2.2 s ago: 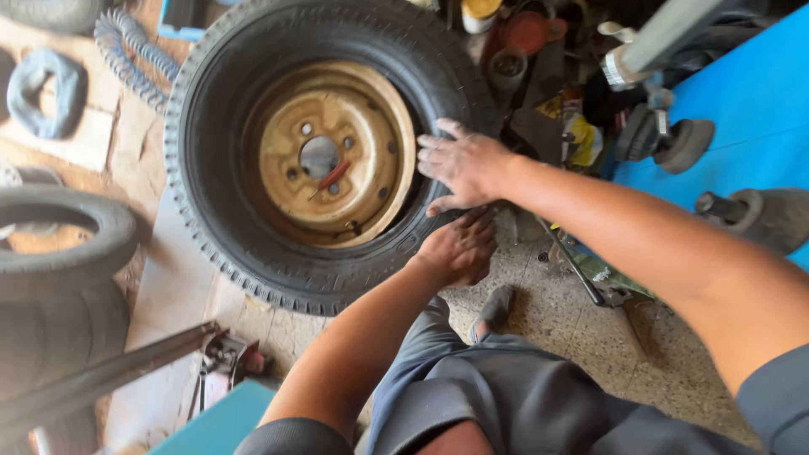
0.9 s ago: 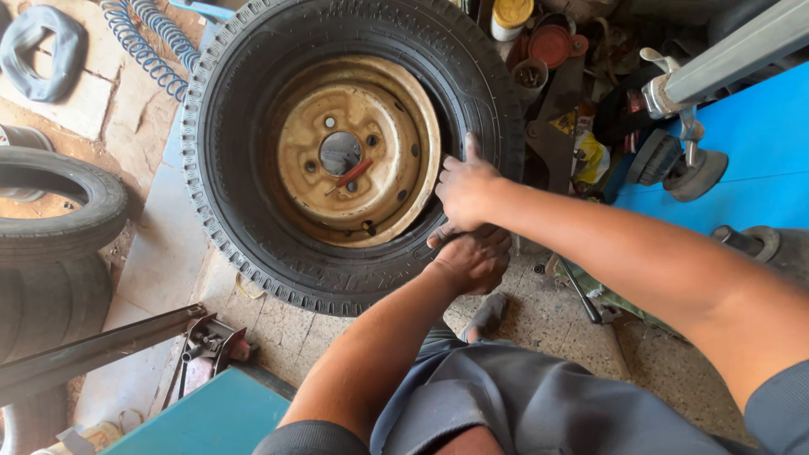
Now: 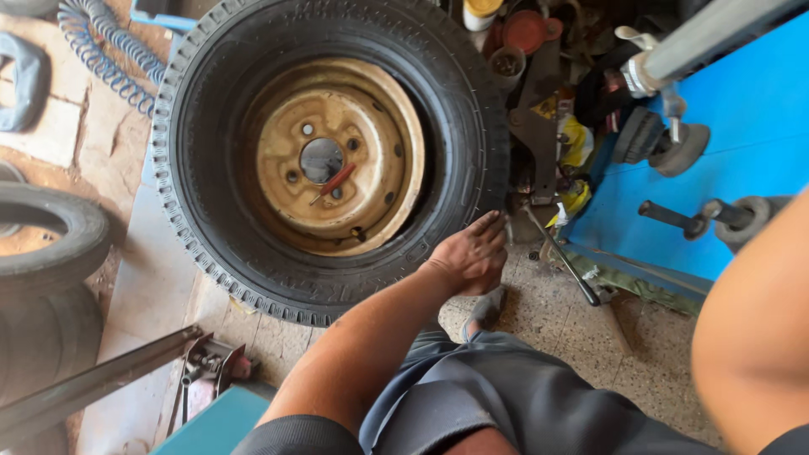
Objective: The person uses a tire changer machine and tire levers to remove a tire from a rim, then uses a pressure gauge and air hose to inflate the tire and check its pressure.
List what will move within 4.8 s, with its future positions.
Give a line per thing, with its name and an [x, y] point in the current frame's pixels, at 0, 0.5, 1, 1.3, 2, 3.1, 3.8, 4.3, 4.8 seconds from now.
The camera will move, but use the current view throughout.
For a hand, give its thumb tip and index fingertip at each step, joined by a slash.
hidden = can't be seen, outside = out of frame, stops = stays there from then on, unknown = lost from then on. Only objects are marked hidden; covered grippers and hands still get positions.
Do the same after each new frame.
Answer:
black tire on tan steel rim: [331, 154] [326, 154] [338, 161] [340, 150] [340, 167] [344, 167] [301, 185] [295, 175] [298, 177]
tire changer swing arm with mounting head: [708, 38] [594, 59] [149, 33] [100, 38] [401, 86] stops
small lubricant brush: hidden hidden outside outside outside [455, 110] [264, 67] [410, 238] [231, 100]
left hand: [499, 273]/[496, 243] [497, 290]/[532, 266] [489, 293]/[506, 276] [507, 288]/[520, 266] [490, 248]/[493, 237] [254, 225]/[247, 217] [206, 234]/[192, 222] [212, 230]/[199, 220] [215, 233]/[208, 228]
right hand: [571, 172]/[582, 98] [517, 126]/outside [247, 189]/[291, 23] [280, 196]/[321, 13] outside [450, 132]/[468, 121] [255, 44]/[272, 53] [417, 242]/[433, 231] [236, 104]/[245, 95]

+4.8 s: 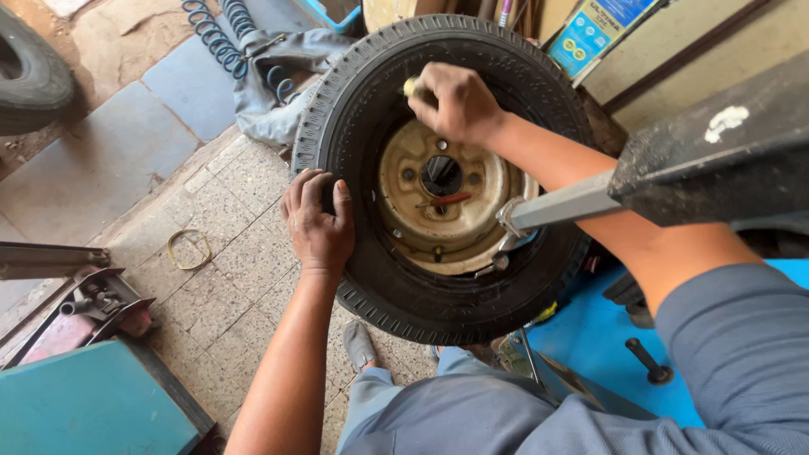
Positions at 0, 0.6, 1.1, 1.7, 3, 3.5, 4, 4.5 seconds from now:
black tire on tan steel rim: [445, 179] [437, 171] [428, 169] [427, 177] [446, 177] [469, 179] [475, 174] [453, 182]
small lubricant brush: [416, 88] [628, 59] hidden hidden hidden hidden hidden hidden
left hand: [340, 185]/[330, 176] [337, 188]/[332, 181] [349, 187]/[337, 173] [356, 196]/[346, 174] [465, 273]/[453, 256] [449, 294]/[444, 252] [448, 291]/[450, 250] [456, 260]/[456, 244]
right hand: [416, 94]/[428, 92] [631, 51]/[644, 49] [654, 162]/[661, 162] [515, 273]/[523, 279] [416, 307]/[428, 307] [443, 338]/[443, 347] [434, 297]/[420, 311] outside

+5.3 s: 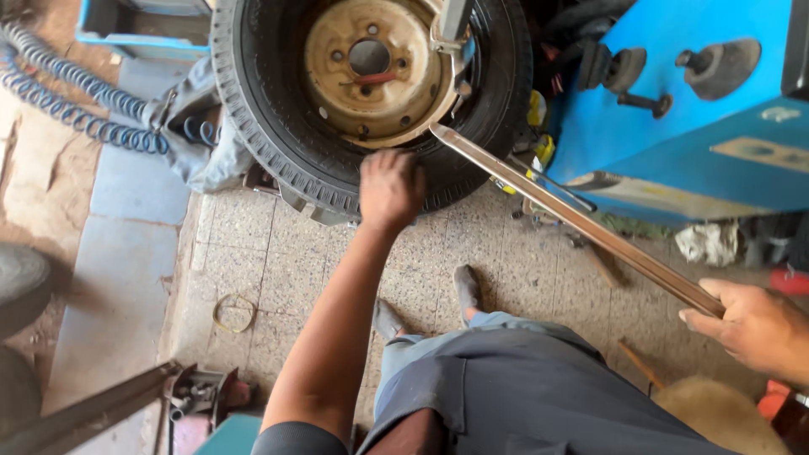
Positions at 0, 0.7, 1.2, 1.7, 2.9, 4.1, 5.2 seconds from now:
black tire on tan steel rim: [373, 70] [397, 59] [397, 63] [394, 48] [396, 48] [381, 98] [447, 174]
long steel tire lever: [582, 222] [610, 204] [583, 192] [574, 195] [568, 220] [585, 179] [512, 259]
left hand: [422, 170]/[413, 152] [506, 167]/[456, 119] [505, 160]/[455, 121] [502, 156]/[454, 123] [494, 174]/[486, 145] [511, 189]/[516, 135] [560, 299]/[531, 297]
right hand: [683, 316]/[698, 294] [711, 288]/[723, 274] [682, 265]/[685, 251] [671, 262]/[683, 247] [669, 279]/[674, 276] [694, 236]/[702, 236] [516, 218]/[509, 185]

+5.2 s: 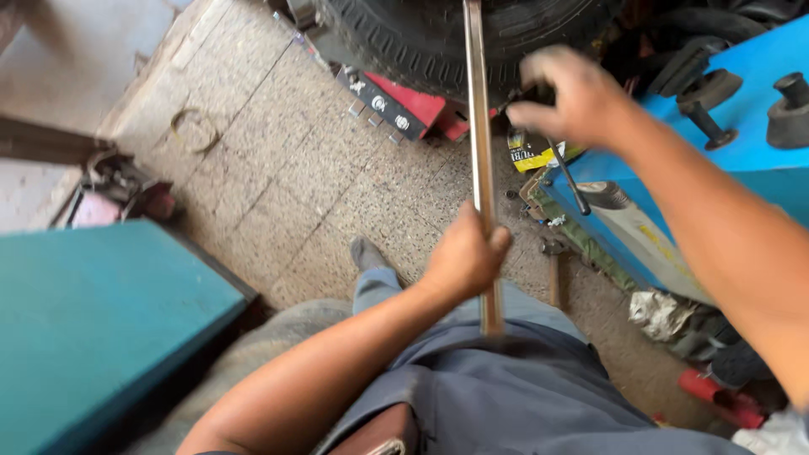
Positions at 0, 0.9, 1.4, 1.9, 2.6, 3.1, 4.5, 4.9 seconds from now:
black tire on tan steel rim: [468, 32] outside outside outside outside outside outside outside
long steel tire lever: [482, 164] [480, 156] [484, 138] [478, 137] [470, 123] [468, 134] [384, 114] [388, 114]
left hand: [504, 228]/[476, 217] [495, 234]/[470, 226] [496, 230]/[469, 228] [492, 231]/[467, 228] [484, 226]/[466, 225] [477, 231]/[461, 227] [365, 217]/[344, 218] [362, 213]/[343, 214]
right hand: [512, 126]/[525, 90] [475, 64]/outside [475, 78]/outside [469, 67]/[470, 7] [522, 30]/[536, 28] [523, 35]/[532, 32] [408, 56]/outside [401, 42]/outside

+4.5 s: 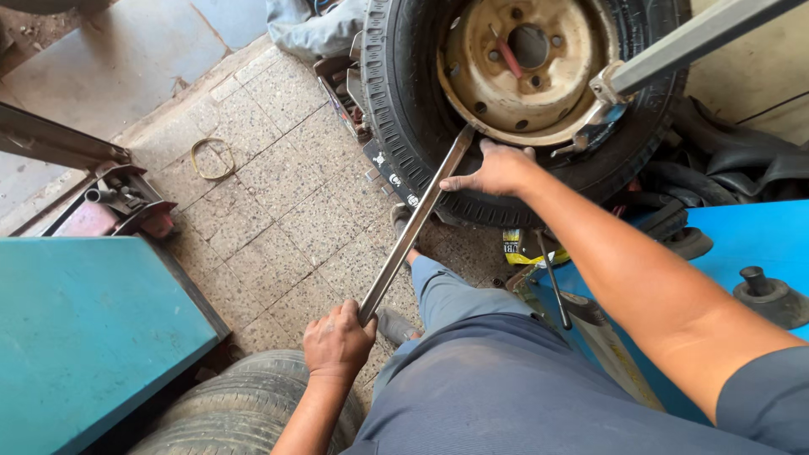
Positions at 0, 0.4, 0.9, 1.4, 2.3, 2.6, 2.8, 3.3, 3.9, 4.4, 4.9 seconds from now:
black tire on tan steel rim: [525, 70] [528, 66] [526, 67] [532, 72] [526, 70] [526, 67] [529, 67] [530, 68] [522, 73] [520, 73] [514, 43]
long steel tire lever: [412, 227] [416, 230] [414, 227] [416, 229] [412, 230] [412, 227] [414, 230] [415, 227] [412, 231] [411, 227] [379, 217]
left hand: [374, 318]/[354, 315] [373, 314]/[354, 312] [376, 319]/[355, 317] [375, 318]/[354, 318] [374, 317]/[353, 319] [373, 315]/[351, 315] [374, 316]/[350, 315] [374, 316]/[353, 316] [376, 317]/[352, 315] [368, 311]/[347, 316] [322, 288]/[300, 288]
right hand: [444, 186]/[487, 141] [441, 173]/[488, 133] [453, 186]/[489, 137] [449, 181]/[491, 138] [467, 176]/[505, 139] [456, 159]/[500, 134] [456, 170]/[487, 136] [441, 164]/[485, 136] [459, 173]/[487, 135] [511, 224]/[521, 214] [487, 216]/[494, 207]

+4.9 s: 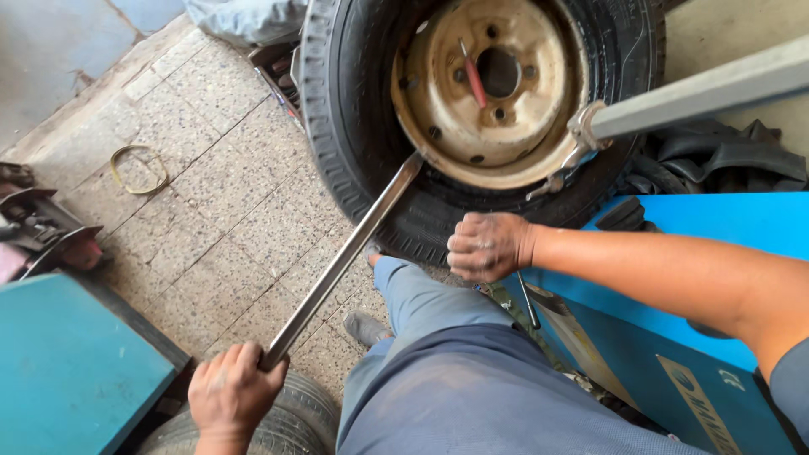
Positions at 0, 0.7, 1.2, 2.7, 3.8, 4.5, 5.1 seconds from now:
black tire on tan steel rim: [483, 91] [477, 87] [474, 107] [525, 95] [525, 95] [525, 95] [487, 89]
long steel tire lever: [339, 263] [344, 253] [369, 268] [435, 315] [496, 321] [502, 306] [486, 284]
left hand: [282, 355]/[256, 361] [287, 349]/[265, 354] [319, 368]/[305, 364] [441, 390]/[412, 373] [514, 385]/[475, 365] [516, 370]/[481, 334] [499, 367]/[470, 331]
right hand: [457, 265]/[464, 257] [452, 261]/[461, 254] [475, 266]/[472, 259] [666, 248]/[672, 249] [652, 239]/[652, 239] [694, 187]/[696, 179] [605, 63]/[585, 52]

